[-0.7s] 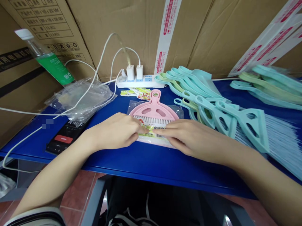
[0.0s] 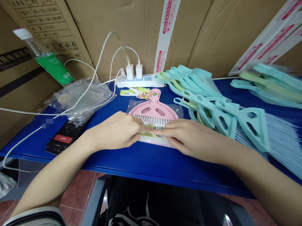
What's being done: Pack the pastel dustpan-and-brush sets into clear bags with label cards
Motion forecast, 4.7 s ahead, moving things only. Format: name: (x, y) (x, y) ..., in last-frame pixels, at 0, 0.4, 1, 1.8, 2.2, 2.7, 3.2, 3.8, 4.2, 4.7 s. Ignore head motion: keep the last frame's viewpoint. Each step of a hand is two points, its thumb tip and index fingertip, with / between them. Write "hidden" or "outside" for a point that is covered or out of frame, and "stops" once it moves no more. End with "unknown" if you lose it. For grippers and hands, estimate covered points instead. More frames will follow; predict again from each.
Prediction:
left hand: (136, 131)/(151, 134) (136, 135)/(143, 137) (129, 133)/(145, 134) (122, 128)/(138, 133) (121, 126)/(137, 133) (117, 123)/(127, 131) (145, 121)/(141, 123) (150, 137)/(156, 134) (148, 135)/(151, 134) (143, 126)/(137, 130)
right hand: (167, 135)/(150, 137) (165, 136)/(150, 138) (166, 135)/(151, 139) (181, 132)/(166, 139) (191, 129)/(178, 137) (189, 128)/(180, 138) (171, 126)/(170, 134) (162, 131)/(164, 139) (161, 132)/(164, 140) (157, 136)/(152, 137)

